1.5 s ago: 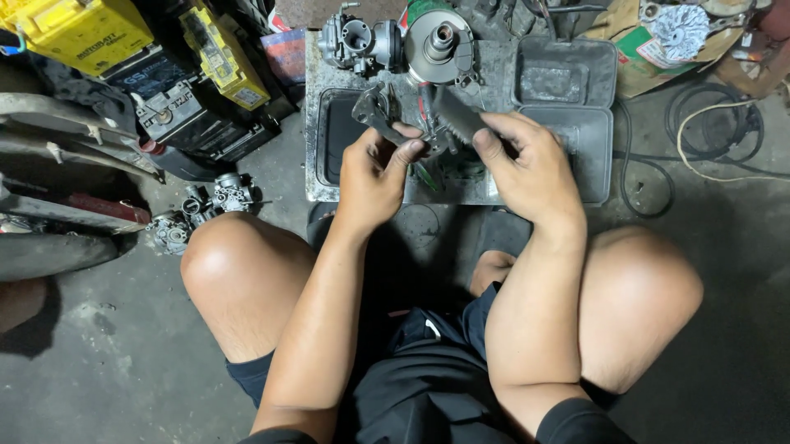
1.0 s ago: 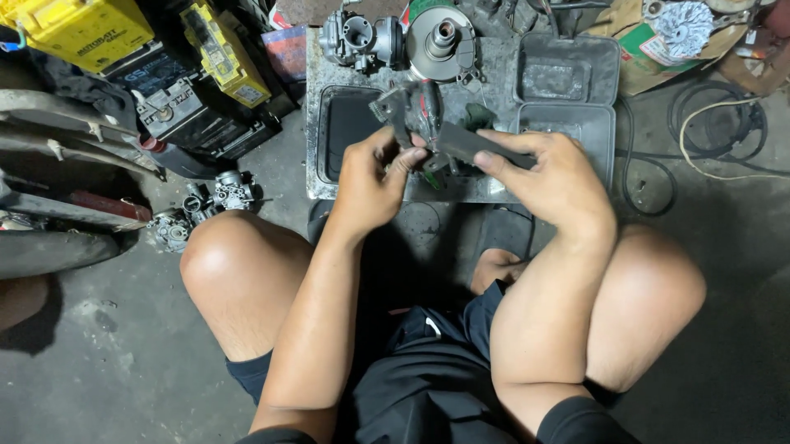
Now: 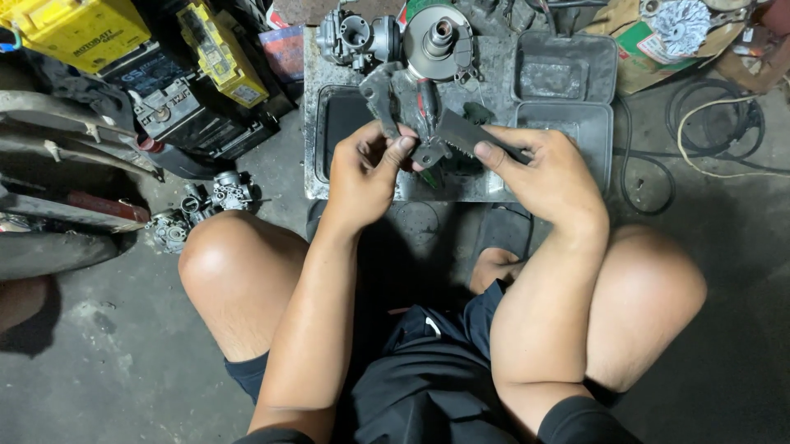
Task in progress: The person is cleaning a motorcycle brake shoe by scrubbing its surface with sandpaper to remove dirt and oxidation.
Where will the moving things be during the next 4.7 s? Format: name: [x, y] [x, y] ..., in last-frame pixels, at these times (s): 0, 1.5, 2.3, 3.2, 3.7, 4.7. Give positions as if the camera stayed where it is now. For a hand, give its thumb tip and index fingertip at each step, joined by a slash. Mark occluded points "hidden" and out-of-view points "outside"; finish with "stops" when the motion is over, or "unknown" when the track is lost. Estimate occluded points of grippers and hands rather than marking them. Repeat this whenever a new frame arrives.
flat dark sandpaper stick: [478, 139] [463, 154] [464, 158] [454, 163] stops
left hand: [408, 139]/[415, 141] [396, 128]/[415, 135] [388, 127]/[405, 155] [397, 129]/[408, 161] [391, 126]/[401, 162] [389, 124]/[413, 138]
right hand: [479, 149]/[479, 132] [464, 167]/[469, 147] [469, 179]/[477, 165] [457, 180]/[472, 163] [456, 178]/[463, 166] [455, 179]/[470, 160]

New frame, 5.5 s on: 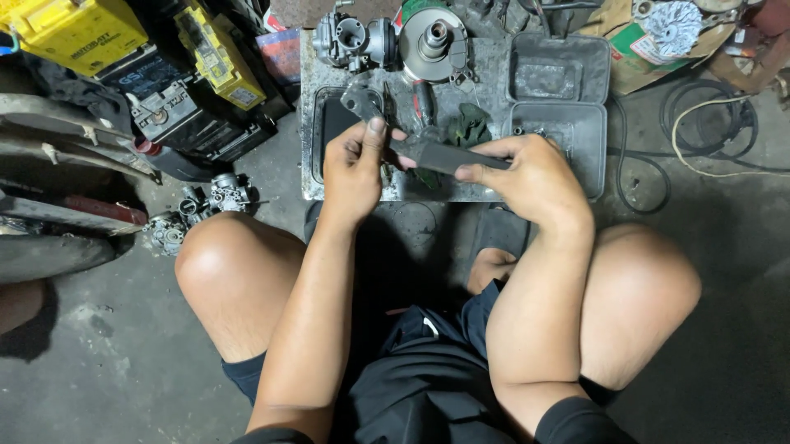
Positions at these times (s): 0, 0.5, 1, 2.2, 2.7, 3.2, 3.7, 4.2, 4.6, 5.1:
flat dark sandpaper stick: [459, 159] [451, 128] [440, 124] [442, 131] [447, 132] [448, 136] [454, 136] [455, 138] [457, 140] [462, 135]
left hand: [377, 120]/[404, 138] [373, 112]/[402, 137] [416, 132]/[413, 134] [421, 144]/[397, 150] [412, 134]/[396, 144] [407, 130]/[395, 142] [394, 124]/[393, 135] stops
right hand: [463, 176]/[472, 162] [446, 143]/[450, 141] [437, 136]/[441, 144] [453, 144]/[460, 144] [458, 139]/[456, 150] [461, 143]/[460, 153] [467, 144]/[464, 152] [468, 140]/[463, 140] [473, 145]/[472, 144] [478, 141]/[476, 139]

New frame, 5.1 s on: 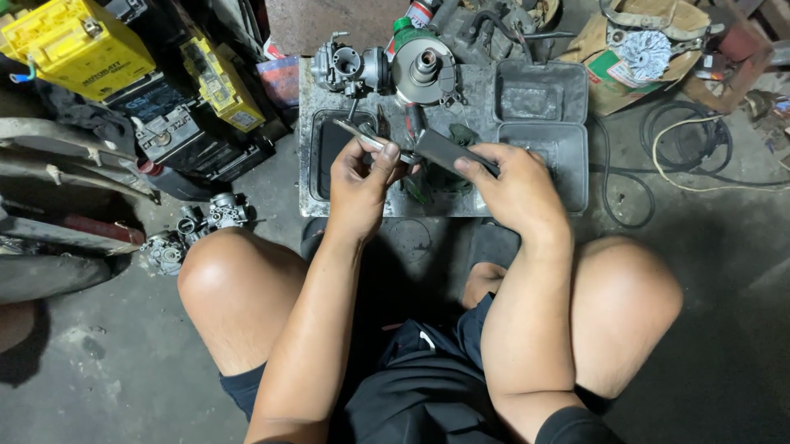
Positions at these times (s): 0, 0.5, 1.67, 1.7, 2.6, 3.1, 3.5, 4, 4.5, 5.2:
flat dark sandpaper stick: [453, 154] [448, 156] stops
left hand: [394, 143]/[394, 150] [397, 145]/[396, 153] [402, 149]/[388, 164] [402, 149]/[388, 165] [405, 150]/[392, 165] [404, 147]/[394, 160] [407, 153]/[393, 167] [411, 155]/[397, 167] [401, 149]/[391, 164] [409, 149]/[403, 159]
right hand: [468, 159]/[466, 157] [457, 160]/[457, 159] [456, 158]/[456, 163] [457, 157]/[458, 162] [447, 165]/[451, 162] [458, 167]/[455, 171] [453, 165]/[452, 171] [446, 162]/[444, 168] [460, 167]/[458, 172] [452, 165]/[451, 171]

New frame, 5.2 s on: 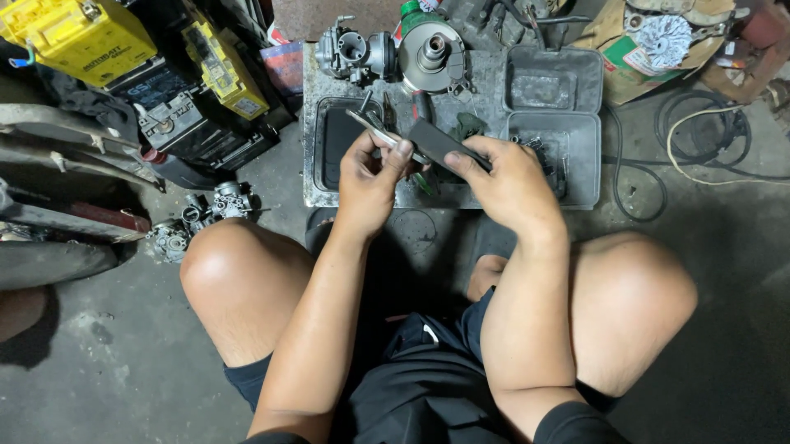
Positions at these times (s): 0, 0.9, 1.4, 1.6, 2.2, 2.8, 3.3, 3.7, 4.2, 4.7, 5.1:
gray metal brake pad: [385, 137] [377, 135] [386, 139] [381, 137] [398, 145] [400, 145] [395, 143] [393, 143] [398, 140] [388, 140] [387, 141]
flat dark sandpaper stick: [447, 147] [450, 153] [448, 150] [453, 153] [455, 155] [457, 131] [455, 145] stops
left hand: [412, 139]/[406, 150] [404, 141]/[392, 156] [413, 144]/[400, 158] [404, 138]/[397, 151] [407, 141]/[408, 157] [420, 155]/[418, 160] [402, 142]/[406, 154] [397, 138]/[403, 150] [402, 139]/[406, 150] [386, 138]/[395, 145] [389, 138]/[398, 148]

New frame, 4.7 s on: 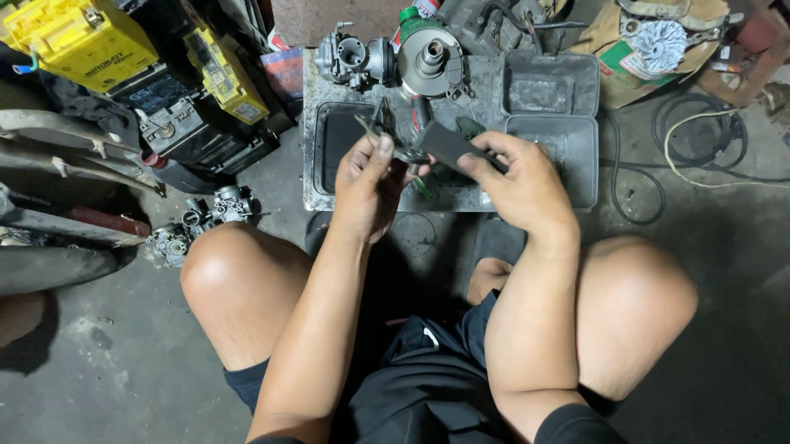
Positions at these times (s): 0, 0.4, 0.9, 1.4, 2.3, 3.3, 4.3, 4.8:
gray metal brake pad: [389, 142] [388, 143] [403, 148] [419, 146] [459, 167] [434, 169] [424, 173] [440, 172]
flat dark sandpaper stick: [459, 149] [453, 151] [470, 121] [484, 125] [513, 119] [459, 136] [455, 137] [468, 141]
left hand: [387, 140]/[395, 147] [390, 140]/[399, 150] [412, 145]/[418, 156] [445, 177]/[431, 178] [460, 194]/[451, 200] [435, 173]/[438, 192] [438, 176]/[423, 190] [440, 187]/[434, 187]
right hand: [466, 156]/[467, 160] [460, 155]/[463, 165] [475, 131]/[479, 141] [453, 153]/[468, 146] [477, 130]/[470, 136] [458, 141]/[457, 140] [460, 143]/[467, 146] [473, 145]/[481, 144]

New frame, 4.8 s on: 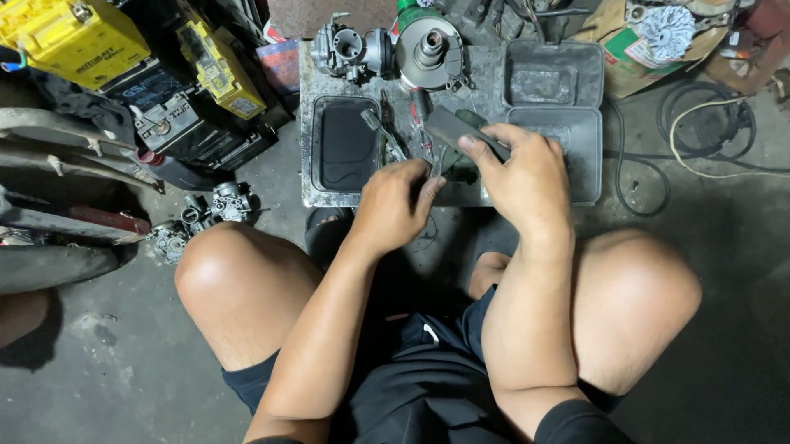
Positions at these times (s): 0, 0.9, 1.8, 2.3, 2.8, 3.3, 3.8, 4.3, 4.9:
flat dark sandpaper stick: [465, 134] [486, 106] [549, 107] [595, 127] [569, 134] [551, 121] [441, 144] [439, 153] [439, 154]
left hand: [438, 182]/[431, 182] [448, 190]/[438, 190] [442, 164]/[439, 150] [444, 166]/[439, 155] [450, 172]/[440, 164] [453, 170]/[448, 164] [447, 152]/[446, 162] [441, 149]/[447, 161] [436, 151]/[442, 158]
right hand: [471, 138]/[479, 138] [493, 107]/[493, 120] [538, 122]/[547, 113] [584, 142]/[596, 138] [563, 152]/[574, 148] [537, 146]/[562, 127] [442, 181]/[456, 145] [574, 173]/[573, 168] [561, 186]/[563, 179]

